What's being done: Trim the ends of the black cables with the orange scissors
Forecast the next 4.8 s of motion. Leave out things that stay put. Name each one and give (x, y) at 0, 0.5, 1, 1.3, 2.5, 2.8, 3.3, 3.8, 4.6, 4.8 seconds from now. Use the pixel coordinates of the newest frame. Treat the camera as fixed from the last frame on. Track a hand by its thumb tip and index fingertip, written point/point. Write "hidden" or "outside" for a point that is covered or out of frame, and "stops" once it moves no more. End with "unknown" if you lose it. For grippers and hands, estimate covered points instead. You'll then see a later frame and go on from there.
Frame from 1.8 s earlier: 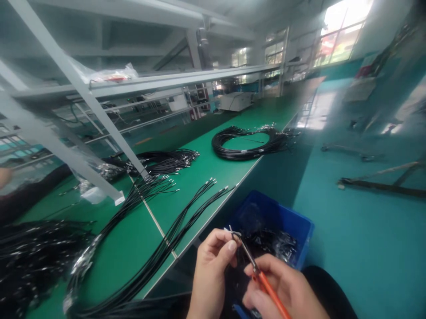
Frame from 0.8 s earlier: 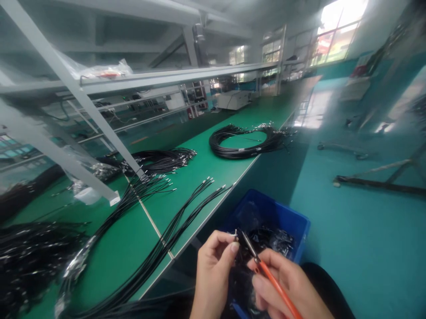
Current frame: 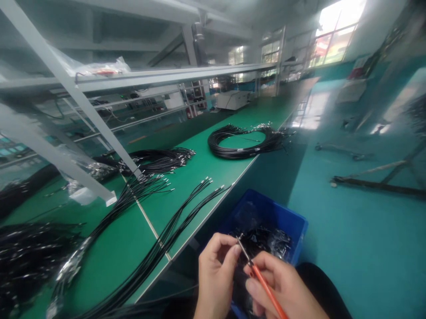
orange-handled scissors: (260, 276) (281, 251) (279, 260) (269, 270) (280, 256) (282, 252) (288, 248) (296, 250) (278, 252) (278, 251)
black cable: (238, 242) (253, 250) (238, 244) (238, 244) (184, 227) hidden hidden hidden hidden hidden
black cable: hidden hidden hidden hidden hidden (176, 227) (259, 241) (262, 251) (257, 249) (251, 253)
left hand: (240, 245)/(239, 247) (249, 255)/(255, 264) (239, 249)/(238, 257) (238, 248)/(234, 256) (184, 236)/(187, 235) (171, 232)/(174, 232) (251, 242)/(256, 246) (260, 258)/(266, 264) (256, 249)/(254, 259) (250, 248)/(251, 257)
right hand: (241, 287)/(248, 281) (258, 240)/(265, 231) (258, 272)/(258, 251) (262, 288)/(254, 280) unknown

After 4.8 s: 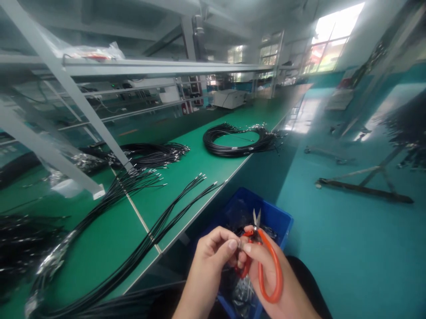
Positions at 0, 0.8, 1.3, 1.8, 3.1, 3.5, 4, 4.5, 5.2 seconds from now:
orange-handled scissors: (264, 243) (263, 236) (262, 247) (248, 258) (249, 265) (245, 264) (257, 265) (263, 246) (261, 239)
black cable: (240, 245) (229, 239) (237, 241) (235, 243) (224, 233) (228, 237) (230, 235) (242, 242) (234, 244)
left hand: (239, 240)/(240, 248) (225, 243)/(232, 242) (238, 249)/(237, 255) (235, 245)/(235, 252) (226, 237)/(226, 237) (230, 241)/(229, 243) (230, 239)/(232, 242) (239, 247)/(244, 252) (235, 248)/(232, 254)
right hand: (246, 240)/(247, 232) (245, 236)/(247, 229) (243, 235)/(252, 223) (245, 246)/(244, 236) (229, 272)/(233, 267) (226, 268)/(231, 266) (241, 276)/(244, 258) (241, 238)/(250, 227) (244, 236)/(246, 224)

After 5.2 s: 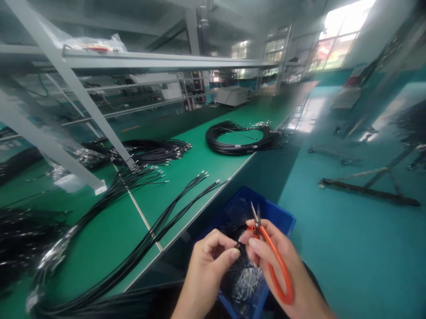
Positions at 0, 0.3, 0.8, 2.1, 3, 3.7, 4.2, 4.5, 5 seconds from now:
orange-handled scissors: (268, 241) (259, 251) (262, 261) (278, 249) (289, 243) (289, 244) (284, 243) (275, 247) (274, 244)
black cable: (238, 245) (241, 245) (232, 239) hidden hidden hidden hidden hidden hidden
black cable: hidden hidden hidden (135, 209) (254, 244) (252, 247) (252, 249) (254, 241) (249, 241)
left hand: (240, 250)/(236, 255) (240, 249)/(238, 256) (232, 243)/(230, 248) (144, 212)/(150, 202) (251, 252)/(252, 259) (249, 256)/(248, 264) (248, 259)/(249, 269) (258, 248)/(257, 244) (251, 239)/(247, 245)
right hand: (249, 237)/(251, 224) (249, 240)/(253, 227) (246, 256)/(248, 243) (257, 246)/(263, 232) (267, 235)/(272, 224) (266, 232)/(273, 221) (261, 232)/(268, 222) (252, 239)/(261, 225) (250, 239)/(258, 225)

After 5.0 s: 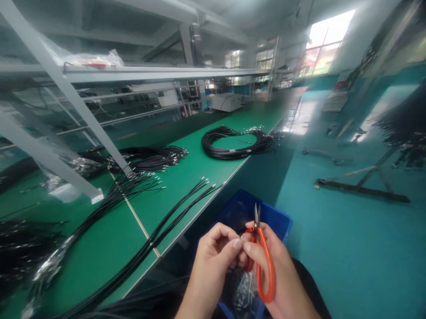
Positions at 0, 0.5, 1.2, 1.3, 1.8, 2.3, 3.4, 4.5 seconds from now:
orange-handled scissors: (264, 243) (265, 240) (264, 239) (263, 239) (263, 238) (262, 250) (243, 267) (244, 264)
black cable: (241, 241) (232, 238) (231, 236) (240, 237) (236, 242) (236, 241) (219, 233) (224, 234)
left hand: (242, 239)/(239, 245) (227, 236)/(229, 239) (228, 238)/(235, 234) (228, 240)/(240, 236) (239, 250)/(237, 257) (239, 246)/(235, 254) (222, 236)/(224, 236) (226, 238)/(226, 240)
right hand: (242, 239)/(249, 226) (244, 234)/(249, 226) (244, 234)/(249, 226) (244, 234)/(248, 226) (243, 232)/(249, 221) (246, 237)/(254, 225) (224, 275)/(226, 267) (228, 266)/(230, 266)

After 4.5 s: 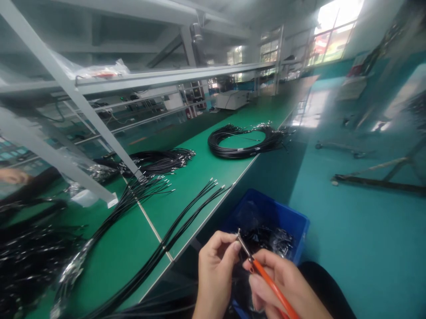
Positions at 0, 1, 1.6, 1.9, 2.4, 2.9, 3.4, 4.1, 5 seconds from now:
orange-handled scissors: (262, 272) (280, 249) (280, 257) (269, 269) (267, 267) (279, 260) (286, 244) (304, 240) (295, 247)
black cable: (238, 238) (251, 247) (240, 242) (239, 245) (239, 246) (236, 239) (185, 225) hidden hidden
black cable: hidden hidden hidden hidden hidden hidden hidden (260, 224) (259, 253)
left hand: (240, 242)/(241, 244) (249, 250)/(254, 258) (240, 247)/(238, 253) (242, 249)/(237, 254) (241, 250)/(237, 256) (236, 246)/(235, 250) (186, 234)/(190, 234) (257, 230)/(253, 215) (264, 262)/(262, 269)
right hand: (244, 274)/(246, 273) (257, 237)/(264, 228) (261, 268)/(258, 249) (264, 287)/(254, 280) (253, 282)/(252, 277) (267, 268)/(259, 259) (277, 246)/(269, 239) (286, 237)/(288, 230) (271, 242)/(276, 227)

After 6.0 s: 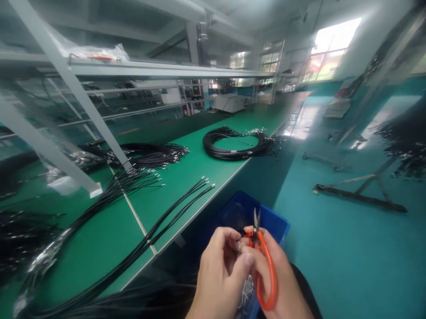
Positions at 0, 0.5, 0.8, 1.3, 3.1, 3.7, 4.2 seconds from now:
orange-handled scissors: (263, 245) (262, 242) (263, 240) (262, 240) (244, 270) stops
black cable: (240, 245) (238, 246) (230, 243) (235, 248) (225, 238) stops
left hand: (249, 250)/(243, 251) (237, 244)/(237, 249) (229, 243)/(231, 243) (239, 255)/(238, 260) (228, 243)/(226, 243) stops
right hand: (241, 243)/(249, 230) (244, 244)/(246, 233) (246, 242)/(246, 232) (246, 239)/(244, 233) (225, 277)/(229, 272) (226, 274)/(231, 268) (226, 272)/(231, 272)

